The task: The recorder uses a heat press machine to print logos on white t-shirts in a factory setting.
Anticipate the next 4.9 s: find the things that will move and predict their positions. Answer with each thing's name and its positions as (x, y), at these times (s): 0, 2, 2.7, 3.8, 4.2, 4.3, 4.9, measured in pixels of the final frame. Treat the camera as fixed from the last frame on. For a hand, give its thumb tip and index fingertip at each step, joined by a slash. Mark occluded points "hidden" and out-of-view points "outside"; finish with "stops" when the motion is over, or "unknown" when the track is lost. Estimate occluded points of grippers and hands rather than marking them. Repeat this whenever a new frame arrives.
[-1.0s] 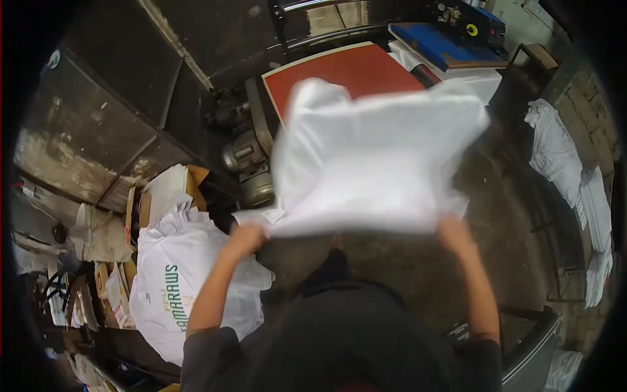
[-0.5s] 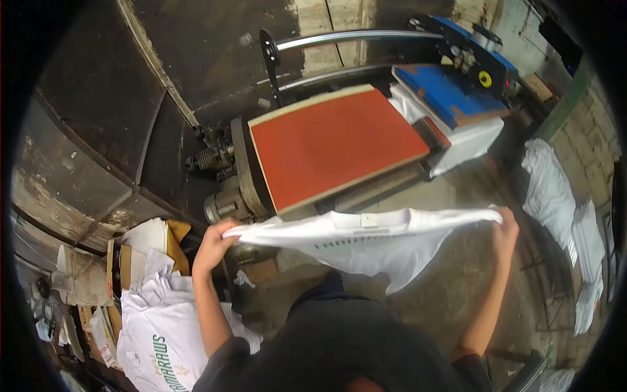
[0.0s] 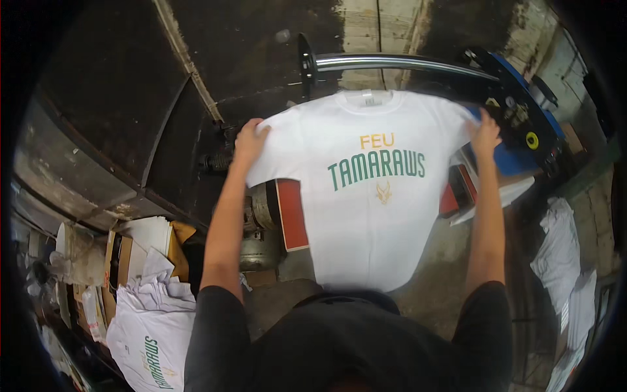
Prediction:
white FEU Tamaraws t-shirt: (375, 186) (357, 201) (352, 198) stops
blue sliding heat press head: (514, 127) (514, 127) (505, 137) (469, 131) (431, 129) (420, 131) (388, 134)
left hand: (269, 127)/(261, 122) (268, 181)/(265, 180) unknown
right hand: (471, 125)/(482, 110) (546, 196)/(554, 185) (549, 184)/(554, 172) (519, 179)/(524, 172) (503, 176)/(500, 180) (495, 179)/(491, 182) (453, 191)/(478, 170)

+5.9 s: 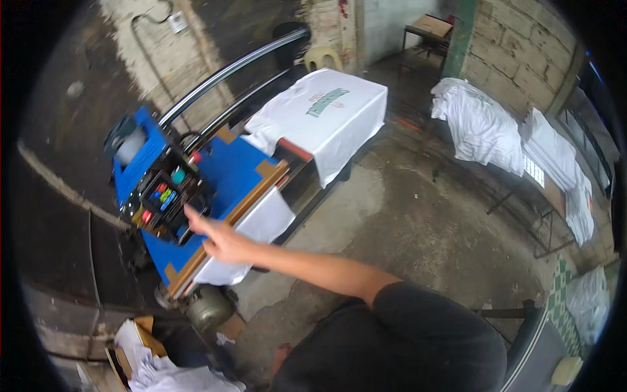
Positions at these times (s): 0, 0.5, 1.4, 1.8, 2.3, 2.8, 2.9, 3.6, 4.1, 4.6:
white FEU Tamaraws t-shirt: (328, 110) (328, 110) (400, 109) (447, 165) (547, 282) (556, 368) (544, 375) hidden (505, 387) (505, 386)
left hand: (294, 347)/(291, 346) (313, 225)/(308, 224) (403, 82)/(408, 88) (490, 132)/(497, 134) (570, 150)/(577, 165) unknown
right hand: (213, 244)/(196, 206) (442, 229)/(439, 225) (460, 182)/(455, 186) (462, 245)/(448, 232) outside unknown

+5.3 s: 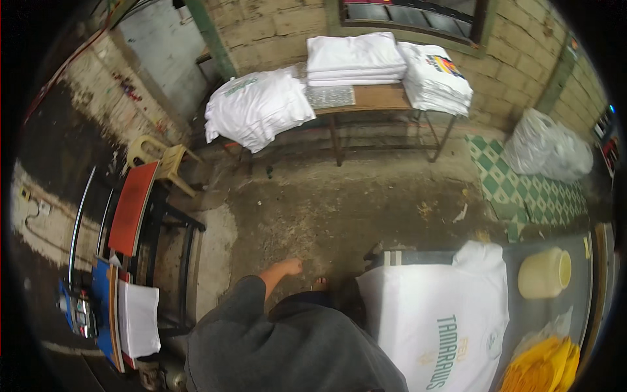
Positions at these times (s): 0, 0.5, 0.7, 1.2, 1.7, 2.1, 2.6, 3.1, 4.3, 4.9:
white FEU Tamaraws t-shirt: (255, 103) (255, 103) (255, 103) (255, 103) (253, 106) (254, 107) (259, 111) (260, 114) (212, 113) (242, 199)
left hand: (302, 271)/(301, 270) (277, 252)/(279, 252) (247, 231)/(248, 233) (228, 226)/(232, 228) (223, 128)/(222, 130) (225, 125)/(223, 130) (219, 93)/(217, 91) (215, 99)/(218, 96) (152, 136)/(150, 135) (237, 255)/(236, 262)
right hand: outside (387, 203)/(392, 187) (320, 159)/(318, 146) (277, 118)/(276, 114) (280, 85)/(284, 84) (288, 86)/(291, 86) (266, 77)/(266, 73) (261, 82)/(258, 75) (217, 59)/(212, 60) (224, 145)/(223, 147)

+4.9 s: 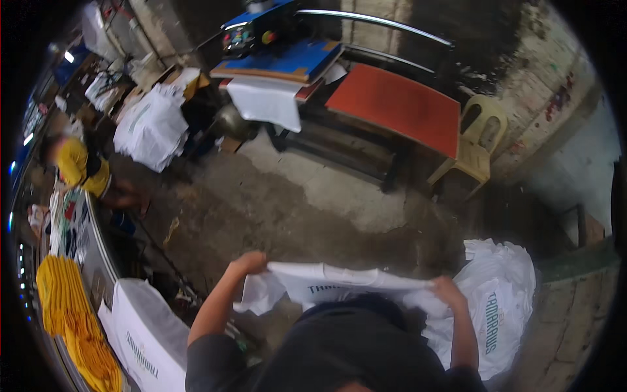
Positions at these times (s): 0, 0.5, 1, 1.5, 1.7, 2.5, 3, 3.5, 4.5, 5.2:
white FEU Tamaraws t-shirt: (348, 289) (368, 181) (409, 94) (404, 112) (403, 114) (401, 121) (401, 118) (377, 132) stops
blue sliding heat press head: (269, 44) (269, 44) (269, 44) (269, 44) (269, 44) (269, 44) (269, 44) (269, 44) (260, 36) (304, 43)
left hand: (269, 271)/(266, 264) (258, 146)/(259, 148) (345, 37)/(345, 34) (353, 111)/(349, 109) (351, 110)/(346, 110) (384, 92)/(383, 84) (342, 86)/(340, 88) (333, 130)/(327, 120) (286, 248)/(286, 251) (296, 242)/(295, 247)
right hand: (430, 287)/(430, 284) (492, 167)/(492, 167) (495, 93)/(497, 96) (446, 147)/(451, 149) (449, 152)/(452, 156) (430, 105)/(431, 98) (433, 106)/(435, 98) (370, 72)/(368, 63) (245, 62)/(241, 54) (286, 62)/(286, 56)

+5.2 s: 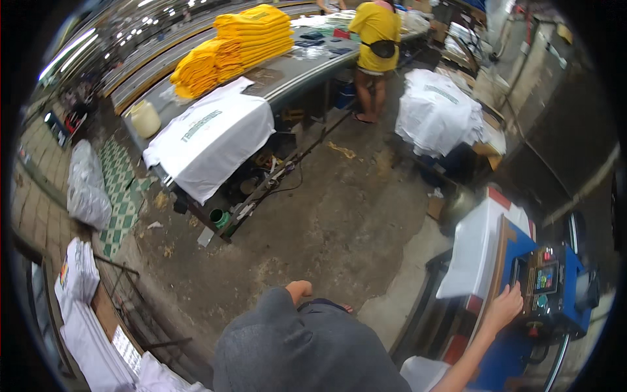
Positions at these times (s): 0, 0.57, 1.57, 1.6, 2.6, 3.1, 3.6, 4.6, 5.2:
white FEU Tamaraws t-shirt: (475, 250) (475, 250) (475, 250) (475, 250) (475, 250) (475, 250) (500, 239) (408, 101) (340, 52)
blue sliding heat press head: (537, 294) (504, 366) outside outside outside outside outside hidden hidden
left hand: (309, 295)/(306, 292) (327, 315)/(329, 313) (312, 327)/(310, 324) (313, 329)/(311, 325) (336, 286)/(336, 284) (320, 267)/(315, 266) (398, 202)/(396, 201) (342, 76)/(348, 77) (289, 45)/(292, 47)
right hand: (510, 285)/(519, 282) (478, 371)/(490, 368) outside outside outside (447, 298)/(457, 300) (467, 238)/(467, 241) (458, 102)/(452, 102) (384, 31)/(381, 32)

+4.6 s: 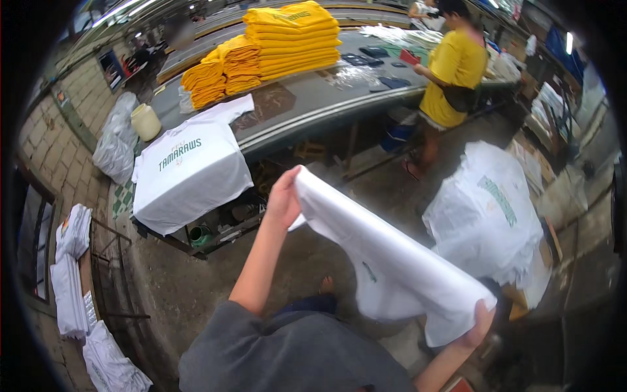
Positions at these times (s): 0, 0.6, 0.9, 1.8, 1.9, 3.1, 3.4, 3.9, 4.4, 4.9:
white FEU Tamaraws t-shirt: (392, 260) (319, 110) (308, 80) (316, 83) (318, 94) (313, 111) (313, 105) stops
left hand: (295, 169)/(307, 173) (222, 100)/(230, 102) (232, 69)/(237, 70) (279, 99)/(281, 103) (289, 117)/(291, 121) (254, 110)/(241, 109) (252, 106)/(249, 103) (268, 112)/(259, 106) (268, 120)/(264, 118) (368, 117)/(371, 112)
right hand: (483, 302)/(480, 286) (434, 77)/(428, 77) (368, 39)/(362, 41) (369, 73)/(365, 77) (372, 89)/(370, 93) (334, 76)/(333, 75) (351, 74)/(353, 68) (354, 103)/(353, 97) (364, 128)/(365, 123) (383, 172)/(382, 169)

